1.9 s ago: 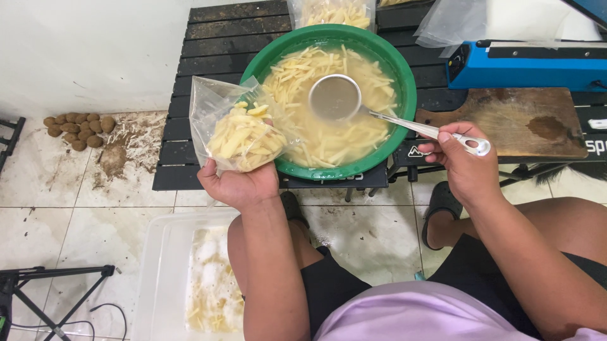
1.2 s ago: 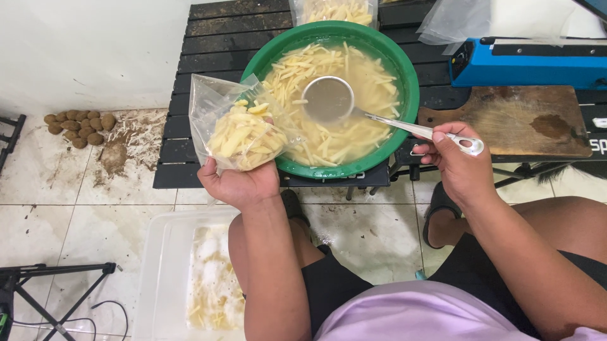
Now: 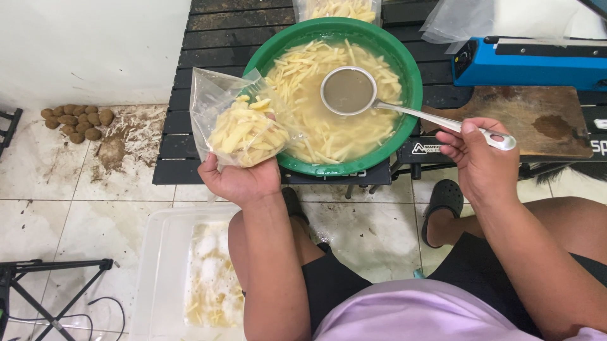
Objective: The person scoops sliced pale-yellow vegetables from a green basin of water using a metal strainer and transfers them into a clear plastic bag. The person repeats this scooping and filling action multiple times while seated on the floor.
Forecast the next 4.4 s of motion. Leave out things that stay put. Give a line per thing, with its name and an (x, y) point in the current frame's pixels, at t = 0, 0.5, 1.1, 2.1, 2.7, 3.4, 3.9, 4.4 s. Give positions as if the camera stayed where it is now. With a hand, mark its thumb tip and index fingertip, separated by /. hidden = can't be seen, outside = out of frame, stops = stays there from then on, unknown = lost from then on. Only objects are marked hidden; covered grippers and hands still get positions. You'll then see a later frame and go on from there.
metal strainer ladle: (379, 104) (392, 83) (384, 90) outside stops
clear plastic bag of vegetable slices: (242, 121) (241, 122) (242, 121) (356, 136) (397, 91) (468, 43) (475, 28) (490, 38)
left hand: (212, 154)/(218, 111) (213, 154)/(217, 115) (212, 155)/(218, 114) (293, 157)/(324, 101) (313, 149)/(398, 101) (387, 30)/(385, 33) outside outside
right hand: (466, 122)/(469, 125) (493, 112)/(498, 113) (462, 114)/(465, 109) (419, 106)/(398, 68) outside/(504, 9) outside outside outside

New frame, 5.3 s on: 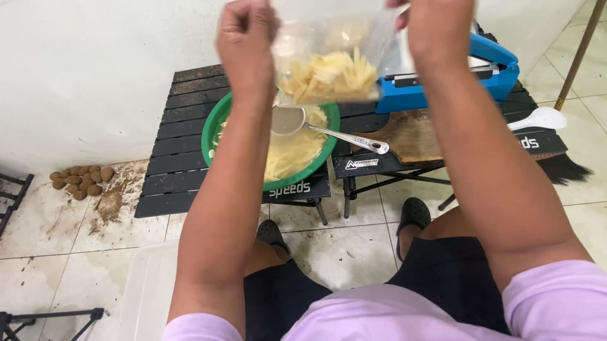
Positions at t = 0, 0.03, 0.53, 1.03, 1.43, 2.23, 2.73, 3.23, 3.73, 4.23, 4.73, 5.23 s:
clear plastic bag of vegetable slices: (329, 59) (330, 55) (336, 51) (332, 47) (320, 44) (310, 47) (291, 70) (261, 92) (242, 96) (259, 132) (238, 133) (212, 144)
left hand: outside/(261, 15) (266, 1)/(264, 14) outside unknown
right hand: outside outside outside (350, 77)/(346, 39) (332, 73)/(331, 43) (332, 74)/(344, 45) (317, 104)/(329, 76) (300, 137)/(312, 115) (290, 85)/(291, 84) (275, 102)/(279, 95) (265, 147)/(262, 132) (269, 173)/(281, 178)

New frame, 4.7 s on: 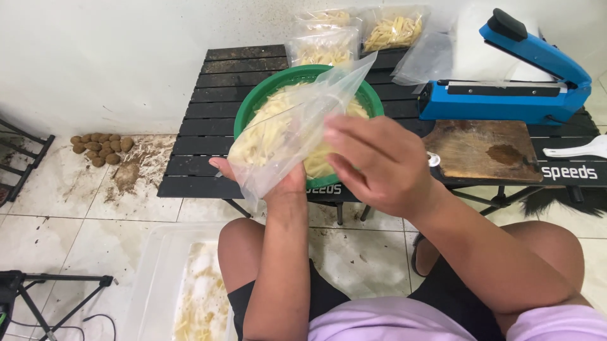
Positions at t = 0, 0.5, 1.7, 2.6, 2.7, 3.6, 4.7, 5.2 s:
metal strainer ladle: (432, 159) (432, 159) (347, 122) (370, 109) (369, 113) (365, 130) (374, 125) (373, 122)
clear plastic bag of vegetable slices: (285, 128) (258, 138) (220, 146) (223, 142) (223, 142) (226, 140) stops
left hand: (212, 164)/(251, 112) (196, 169)/(228, 130) (161, 185)/(187, 151) (167, 179)/(188, 149) (168, 178)/(190, 147) (171, 175)/(191, 145) (175, 173)/(195, 145) (176, 171)/(194, 146)
right hand: (328, 153)/(331, 137) (318, 177)/(332, 185) (400, 143)/(396, 130) (415, 148)/(414, 143) (415, 152)/(415, 147) (433, 146)/(432, 147) (459, 140)/(460, 136) (465, 136)/(467, 132)

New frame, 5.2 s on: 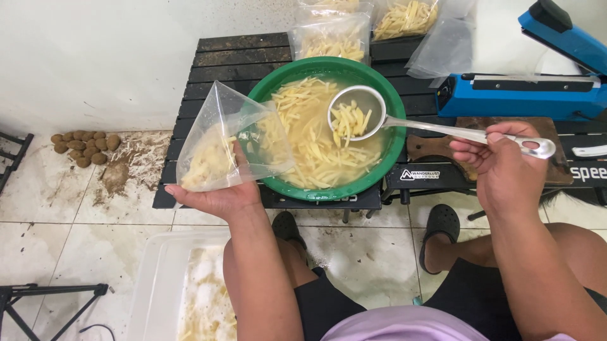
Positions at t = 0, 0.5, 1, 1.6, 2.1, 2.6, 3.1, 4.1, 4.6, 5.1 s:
metal strainer ladle: (390, 121) (378, 136) (379, 128) (376, 135) (378, 132) (374, 132) (380, 125) (379, 124) (379, 125) (376, 128)
right hand: (490, 134)/(493, 131) (455, 142)/(460, 142) (466, 141)/(469, 140) (461, 149)/(458, 146) (462, 147)/(460, 143) (463, 146)/(460, 142) (466, 142)/(464, 139) stops

